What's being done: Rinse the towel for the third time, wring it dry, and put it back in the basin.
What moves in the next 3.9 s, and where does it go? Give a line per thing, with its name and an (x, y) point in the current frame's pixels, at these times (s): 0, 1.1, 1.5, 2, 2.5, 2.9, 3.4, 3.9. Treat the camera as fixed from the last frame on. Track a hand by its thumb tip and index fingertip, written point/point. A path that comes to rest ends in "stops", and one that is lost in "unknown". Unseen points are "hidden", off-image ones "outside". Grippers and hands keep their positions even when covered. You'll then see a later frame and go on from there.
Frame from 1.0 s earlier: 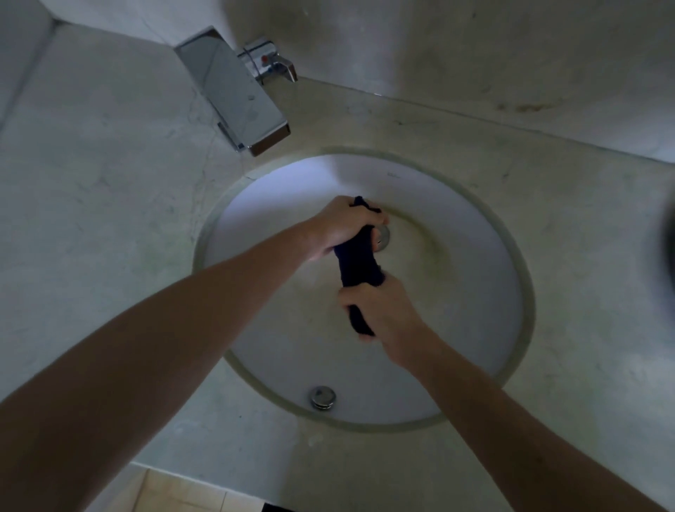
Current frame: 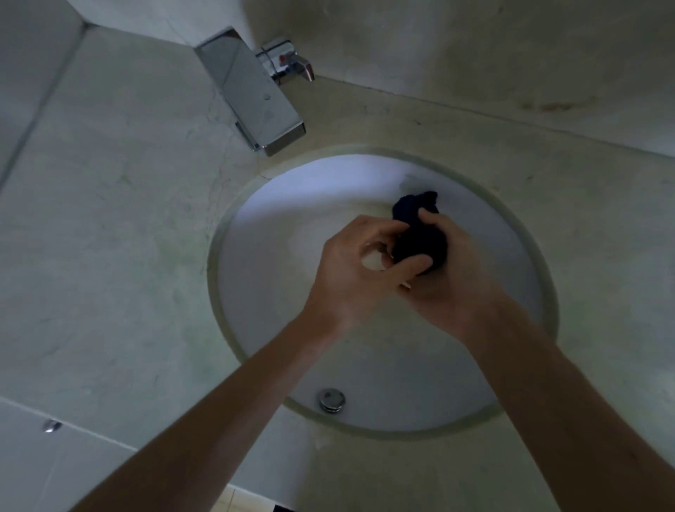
dark blue towel: (419, 234) (404, 251) (406, 245) (379, 217) (368, 205) (321, 231) (237, 187) (263, 201)
left hand: (421, 260)/(408, 225) (390, 210)/(392, 223) (380, 197)/(381, 207) (308, 177)/(314, 188) (315, 190)/(319, 184) (304, 222)/(292, 218) (189, 140)/(205, 153) (235, 160)/(202, 164)
right hand: (411, 217)/(386, 221) (405, 216)/(400, 198) (431, 188)/(410, 187) (420, 211)/(412, 200) (387, 171)/(388, 188) (342, 211)/(342, 188) (261, 190)/(265, 186) (267, 185)/(289, 180)

